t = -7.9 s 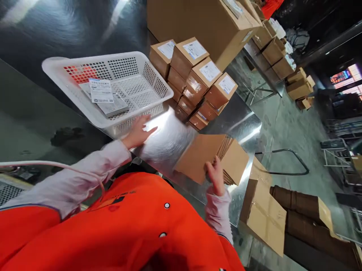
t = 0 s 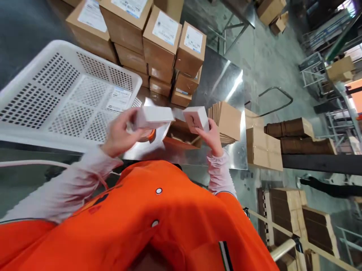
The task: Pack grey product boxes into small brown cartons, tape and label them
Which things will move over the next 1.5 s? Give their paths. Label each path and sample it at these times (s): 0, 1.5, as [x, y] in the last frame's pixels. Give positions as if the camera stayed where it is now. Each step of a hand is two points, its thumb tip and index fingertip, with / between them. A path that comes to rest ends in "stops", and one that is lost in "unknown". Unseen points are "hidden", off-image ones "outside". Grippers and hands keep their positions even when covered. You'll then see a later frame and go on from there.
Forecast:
grey product box: [154, 117] [190, 128]
left hand: [143, 125]/[139, 109] [185, 131]/[191, 124]
right hand: [194, 128]/[199, 121] [187, 144]/[187, 134]

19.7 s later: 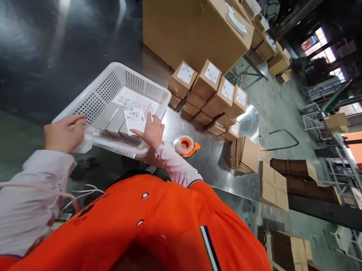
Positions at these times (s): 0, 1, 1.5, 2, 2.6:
white shipping label: [135, 120] [117, 119] [115, 121] [108, 117] [99, 113]
crumpled label backing paper: [85, 141] [97, 144] [104, 146] [98, 143] [90, 139]
right hand: [134, 129]/[149, 116] [119, 135]/[124, 129] [121, 136]/[124, 130] [118, 138]/[123, 130] [125, 142]/[126, 138]

